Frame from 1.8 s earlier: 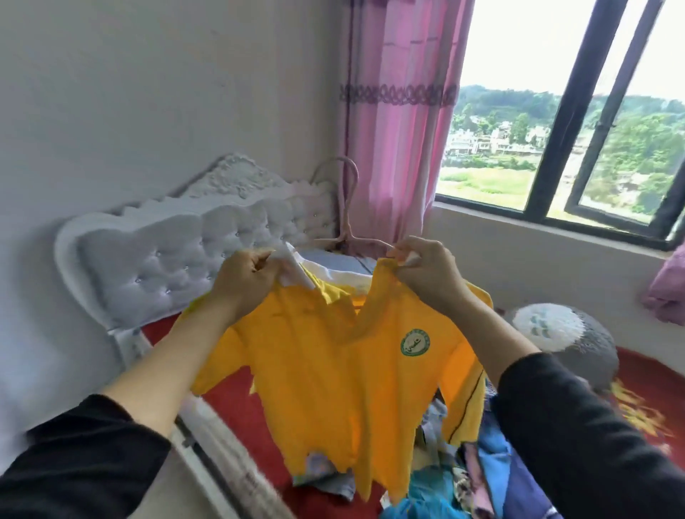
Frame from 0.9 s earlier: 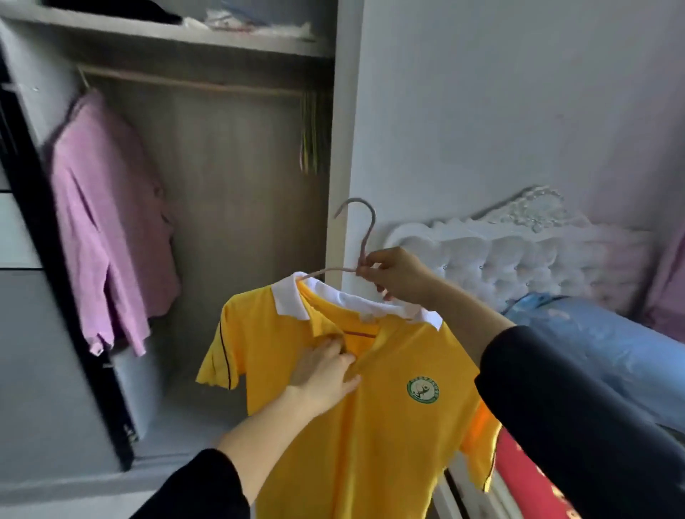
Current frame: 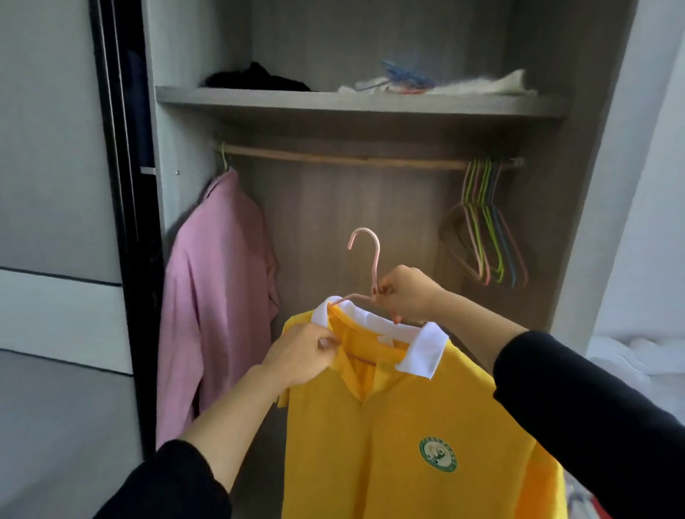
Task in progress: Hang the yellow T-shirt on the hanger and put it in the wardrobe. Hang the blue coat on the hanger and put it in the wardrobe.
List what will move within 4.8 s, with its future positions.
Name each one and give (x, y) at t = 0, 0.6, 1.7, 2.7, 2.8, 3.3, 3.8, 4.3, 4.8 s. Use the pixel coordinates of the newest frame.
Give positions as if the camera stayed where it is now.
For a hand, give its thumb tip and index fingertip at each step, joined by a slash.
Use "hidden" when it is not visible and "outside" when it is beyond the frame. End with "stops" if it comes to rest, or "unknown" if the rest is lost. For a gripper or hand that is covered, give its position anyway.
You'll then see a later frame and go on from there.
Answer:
yellow polo T-shirt: (407, 433) (303, 274) (235, 236) (264, 214) (264, 214) (264, 214) (264, 214) (264, 214) hidden
pink wire hanger: (375, 304) (304, 199) (242, 190) (256, 181) (256, 181) (256, 181) (256, 181) hidden hidden
pink wire hanger: (464, 219) (464, 219) hidden (461, 207) (465, 208) (455, 210) (433, 231) (449, 328) outside
left hand: (334, 344)/(348, 343) (264, 200)/(268, 184) (237, 147)/(241, 143) (371, 166)/(376, 149) (372, 163)/(376, 150) (371, 167)/(375, 152) (373, 180)/(373, 151) (400, 267)/(412, 260) outside
right hand: (360, 293)/(381, 308) (309, 198)/(314, 204) (246, 182)/(246, 191) (438, 202)/(446, 197) (451, 204)/(458, 193) (446, 196)/(455, 194) (415, 198)/(413, 206) (427, 284)/(427, 301) outside

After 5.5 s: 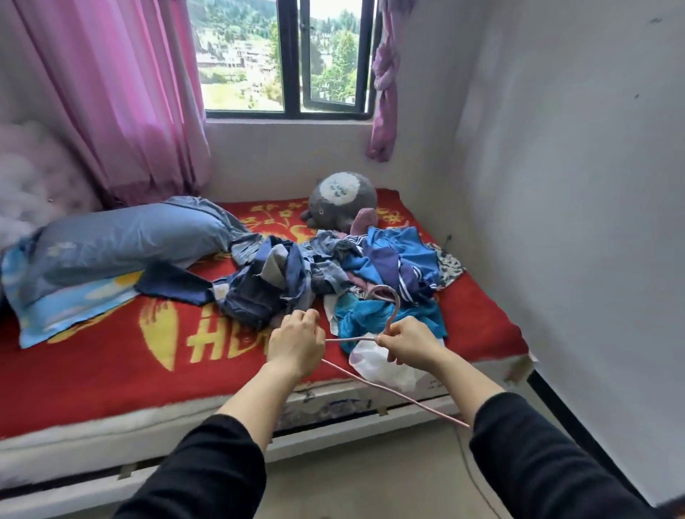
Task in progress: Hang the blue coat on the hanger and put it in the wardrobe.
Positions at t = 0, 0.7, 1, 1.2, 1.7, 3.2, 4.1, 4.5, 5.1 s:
pink wire hanger: (385, 353) (444, 279) (464, 268) (463, 268) (447, 257) (415, 173) (454, 155) (466, 150) (476, 164)
blue jacket with navy sleeves: (396, 262) (396, 262) (396, 262) (395, 257) (394, 254) (370, 224) (419, 227) (405, 220) (407, 229)
left hand: (318, 324)/(316, 316) (387, 281)/(385, 279) (417, 274)/(414, 274) (430, 279)/(430, 277) (409, 247)/(414, 249) (373, 220)/(378, 226) (402, 166)/(400, 175) (371, 153)/(369, 149) (365, 178)/(366, 176)
right hand: (379, 340)/(383, 354) (448, 270)/(442, 274) (459, 256)/(451, 256) (460, 263)/(454, 264) (450, 264)/(443, 256) (394, 149)/(394, 152) (446, 168)/(451, 169) (457, 157)/(461, 158) (470, 165)/(471, 168)

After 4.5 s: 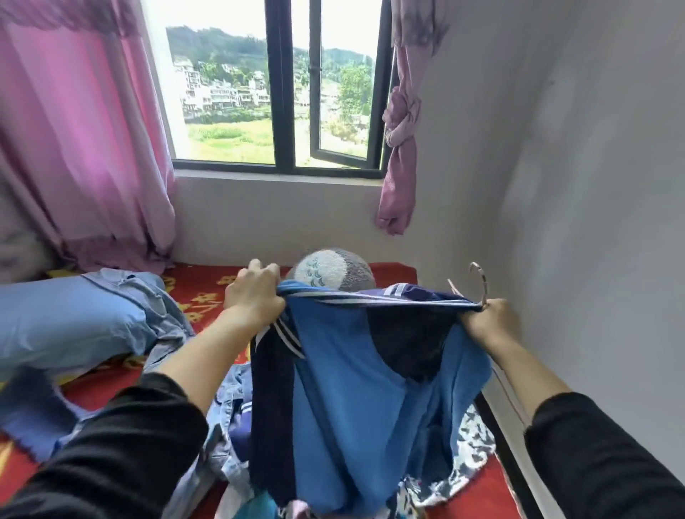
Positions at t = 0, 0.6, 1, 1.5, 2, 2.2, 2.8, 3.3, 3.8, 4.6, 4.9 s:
pink wire hanger: (482, 305) (507, 324) (476, 334) (430, 392) (378, 376) (365, 379) (304, 399) (306, 348) (324, 323) (92, 199) hidden
blue jacket with navy sleeves: (364, 391) (371, 401) (372, 403) (346, 424) (336, 429) (328, 428) (329, 440) (327, 428) (340, 414) (216, 405) outside
left hand: (273, 295)/(275, 283) (265, 335)/(272, 327) (285, 311)/(284, 327) (307, 312)/(291, 322) (340, 353)/(352, 341) (301, 356)/(314, 351) (261, 362)/(264, 374) (261, 355)/(248, 363) (286, 328)/(280, 337) outside unknown
right hand: (462, 313)/(467, 321) (494, 325)/(496, 326) (450, 343)/(462, 338) (427, 378)/(423, 389) (357, 359)/(353, 365) (337, 379)/(335, 381) (347, 392)/(354, 402) (422, 356)/(413, 348) (397, 329)/(403, 325) (261, 202)/(280, 219) outside

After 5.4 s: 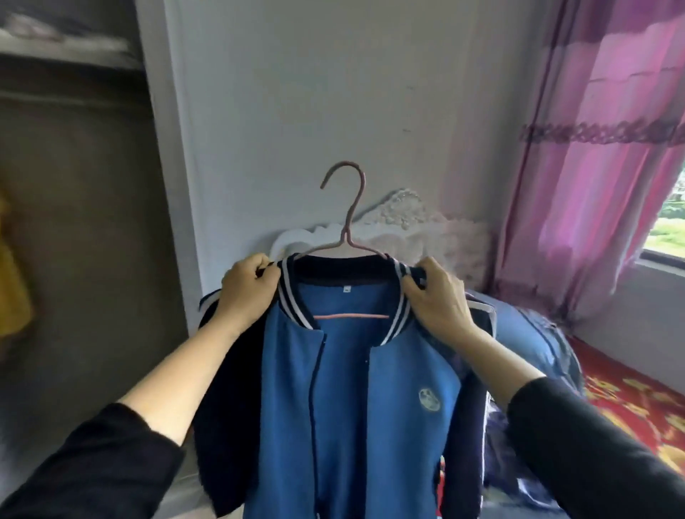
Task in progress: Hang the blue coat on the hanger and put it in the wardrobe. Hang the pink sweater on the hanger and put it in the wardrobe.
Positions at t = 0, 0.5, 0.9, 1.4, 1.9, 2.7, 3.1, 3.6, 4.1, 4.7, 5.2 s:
pink wire hanger: (346, 253) (175, 248) (90, 220) (34, 175) outside outside outside outside hidden hidden hidden
blue jacket with navy sleeves: (342, 396) (117, 358) (54, 289) (11, 222) outside outside outside outside outside outside hidden
green wire hanger: hidden hidden (158, 143) (158, 143) (158, 143) (158, 143) (158, 143) (158, 146) (149, 134) (146, 198) (179, 298)
left hand: (271, 264)/(268, 278) (81, 273)/(79, 262) (27, 244)/(23, 224) outside outside outside outside (62, 113)/(72, 103) (68, 112)/(73, 99) (105, 166)/(109, 153) (163, 247)/(176, 238)
right hand: (406, 274)/(414, 276) (180, 246)/(192, 253) (95, 220)/(101, 227) (31, 178)/(37, 178) outside outside (20, 123)/(30, 120) (137, 138)/(144, 129) (128, 122)/(133, 124) (120, 175)/(120, 180) (164, 271)/(168, 277)

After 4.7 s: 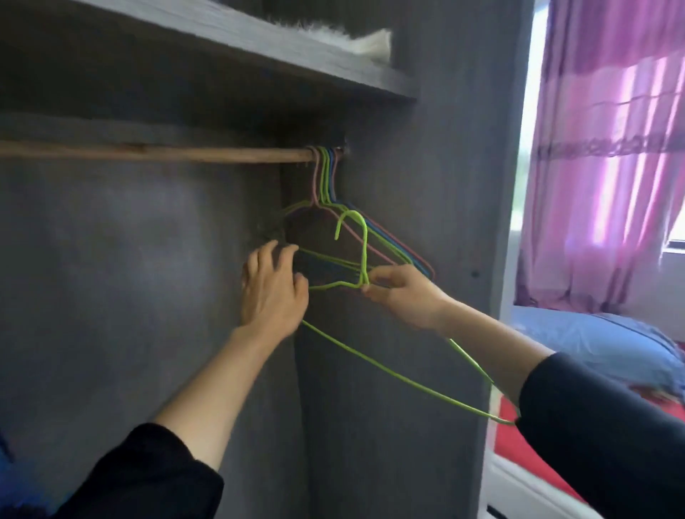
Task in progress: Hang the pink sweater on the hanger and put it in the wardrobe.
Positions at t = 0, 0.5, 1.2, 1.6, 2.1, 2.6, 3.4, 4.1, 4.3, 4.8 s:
green wire hanger: (369, 316) outside outside outside outside outside outside outside outside outside
left hand: (297, 275)/(291, 248) (587, 419)/(584, 390) outside outside outside outside outside outside outside outside
right hand: (363, 287)/(364, 298) outside outside outside outside outside outside outside outside outside

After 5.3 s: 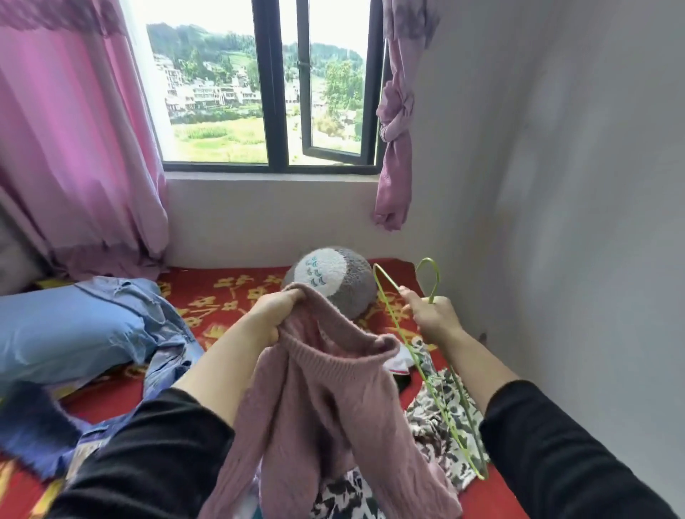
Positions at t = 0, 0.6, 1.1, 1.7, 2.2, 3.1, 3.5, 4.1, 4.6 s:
green wire hanger: (428, 337) (393, 295) (378, 330) (385, 348) (343, 311) hidden hidden hidden hidden
pink knitted sweater: (326, 412) (332, 435) (328, 418) (339, 417) (319, 418) outside hidden hidden hidden
left hand: (308, 297)/(309, 301) (330, 314)/(333, 321) (272, 309)/(286, 306) (266, 334)/(283, 318) (247, 360)/(244, 365) unknown
right hand: (400, 289)/(404, 316) (415, 265)/(391, 283) (382, 323)/(385, 349) (383, 333)/(392, 351) (316, 300)/(336, 321) unknown

